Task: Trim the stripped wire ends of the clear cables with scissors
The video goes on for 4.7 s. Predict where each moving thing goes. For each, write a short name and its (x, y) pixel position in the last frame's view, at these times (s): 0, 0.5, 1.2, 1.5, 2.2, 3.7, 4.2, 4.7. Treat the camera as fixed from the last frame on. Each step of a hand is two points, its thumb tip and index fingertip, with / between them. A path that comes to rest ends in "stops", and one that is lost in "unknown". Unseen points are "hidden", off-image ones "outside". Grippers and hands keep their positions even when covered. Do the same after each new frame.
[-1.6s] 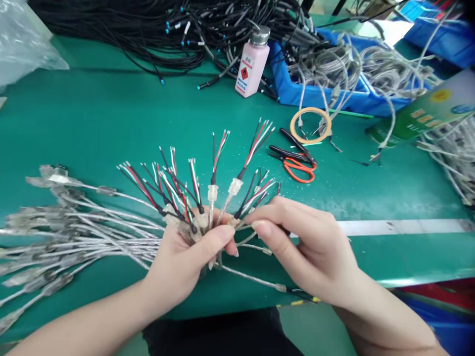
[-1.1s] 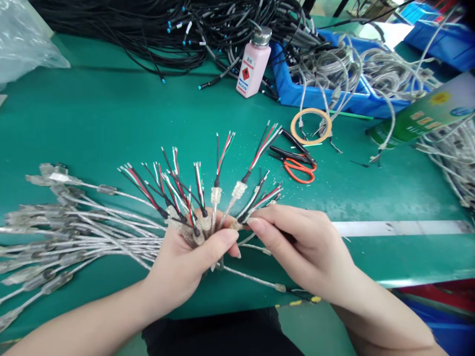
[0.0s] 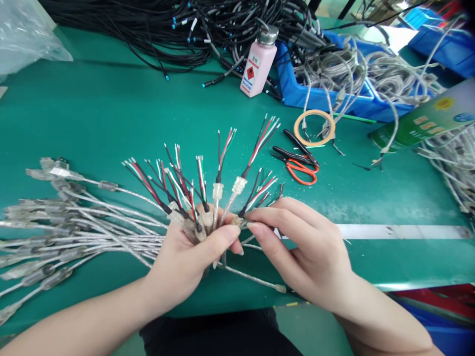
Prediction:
right hand: (255, 226)/(248, 228) (252, 227)/(247, 225) (253, 225)/(248, 217) (252, 225)/(246, 223) (250, 227)/(246, 221) (250, 228)/(246, 224) (256, 227)/(250, 219) (257, 226)/(249, 230)

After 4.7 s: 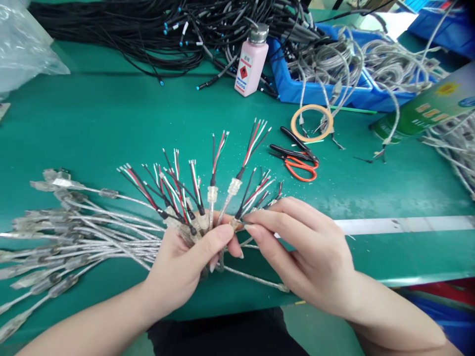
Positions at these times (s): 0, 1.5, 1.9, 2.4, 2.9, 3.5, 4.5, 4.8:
left hand: (232, 224)/(237, 233) (234, 227)/(236, 237) (231, 226)/(235, 229) (232, 227)/(235, 233) (238, 235)/(238, 237) (240, 238)/(237, 241) (239, 230)/(237, 233) (238, 237)/(237, 239)
right hand: (253, 227)/(247, 231) (247, 226)/(244, 218) (248, 225)/(248, 217) (254, 225)/(248, 229) (249, 227)/(260, 245) (244, 234)/(257, 248) (254, 224)/(259, 240) (247, 233)/(262, 246)

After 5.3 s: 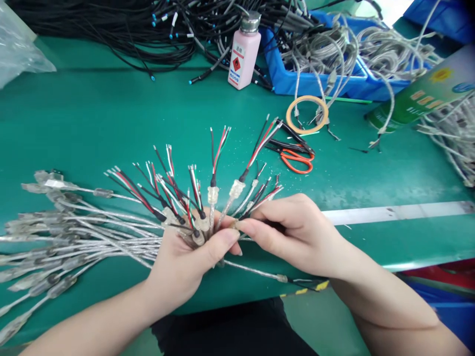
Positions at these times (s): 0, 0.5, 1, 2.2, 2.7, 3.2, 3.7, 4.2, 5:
left hand: (235, 229)/(236, 229) (231, 221)/(231, 225) (233, 223)/(232, 227) (226, 216)/(227, 227) (231, 217)/(230, 227) (231, 217)/(229, 225) (229, 216)/(227, 225) (226, 215)/(229, 224) (229, 217)/(230, 223)
right hand: (238, 226)/(271, 247) (252, 213)/(255, 230) (250, 220)/(257, 245) (246, 219)/(238, 215) (243, 220)/(238, 215) (242, 218)/(239, 209) (242, 216)/(239, 205) (244, 218)/(240, 213) (240, 215)/(237, 201)

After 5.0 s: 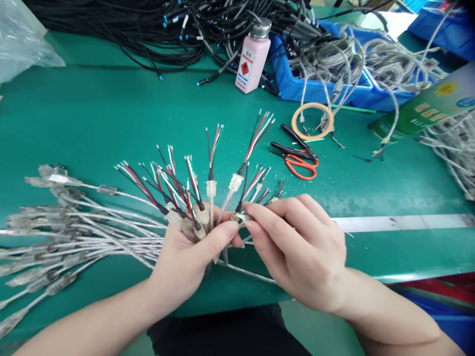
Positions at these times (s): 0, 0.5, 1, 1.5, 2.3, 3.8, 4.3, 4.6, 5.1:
right hand: (247, 219)/(243, 205) (253, 220)/(247, 201) (251, 222)/(242, 209) (250, 220)/(243, 204) (253, 224)/(244, 211) (255, 223)/(252, 239) (257, 227)/(249, 220) (254, 226)/(247, 216) (253, 226)/(249, 212)

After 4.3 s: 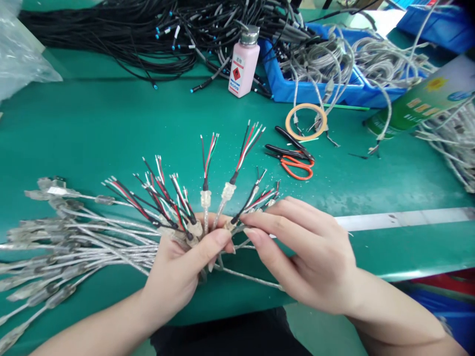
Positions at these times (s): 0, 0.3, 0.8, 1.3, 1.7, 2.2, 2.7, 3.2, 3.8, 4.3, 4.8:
small metal blade: (244, 228) (245, 228) (244, 227) (242, 226) (243, 226) (247, 221) (267, 213) (271, 212) (272, 197) (245, 227) (243, 230)
left hand: (228, 228)/(232, 235) (227, 228)/(232, 237) (228, 226)/(230, 235) (226, 227)/(230, 232) (227, 229)/(229, 232) (227, 224)/(231, 233) (235, 230)/(237, 237) (236, 227)/(238, 235) (242, 236)/(236, 234) stops
right hand: (250, 231)/(243, 225) (248, 231)/(241, 221) (247, 231)/(243, 217) (248, 232)/(242, 222) (246, 232)/(242, 220) (254, 222)/(243, 217) (245, 218)/(247, 234) (242, 216)/(245, 224) (256, 202)/(249, 211) (249, 227)/(254, 241) (247, 230)/(252, 242)

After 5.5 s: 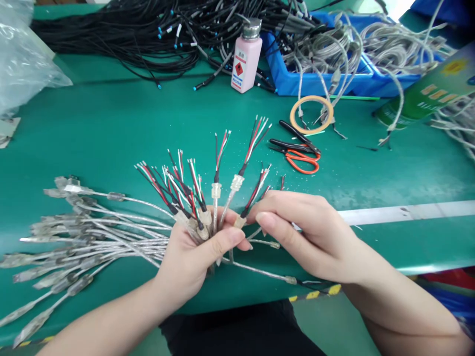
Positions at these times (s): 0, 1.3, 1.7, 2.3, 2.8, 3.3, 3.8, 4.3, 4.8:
small metal blade: (253, 220) (250, 218) (249, 219) (252, 215) (248, 216) (248, 214) (247, 219) (268, 210) (267, 207)
left hand: (245, 227)/(237, 223) (240, 224)/(235, 220) (240, 224)/(235, 218) (238, 222)/(233, 219) (236, 217)/(234, 219) (234, 215)/(238, 225) (236, 217)/(240, 226) (240, 223)/(245, 228) (241, 224)/(243, 225)
right hand: (259, 220)/(252, 232) (251, 221)/(248, 216) (252, 223)/(245, 219) (249, 219)/(247, 207) (252, 218)/(246, 215) (252, 218)/(246, 215) (254, 221)/(248, 232) (250, 215)/(252, 219) (253, 221)/(250, 220)

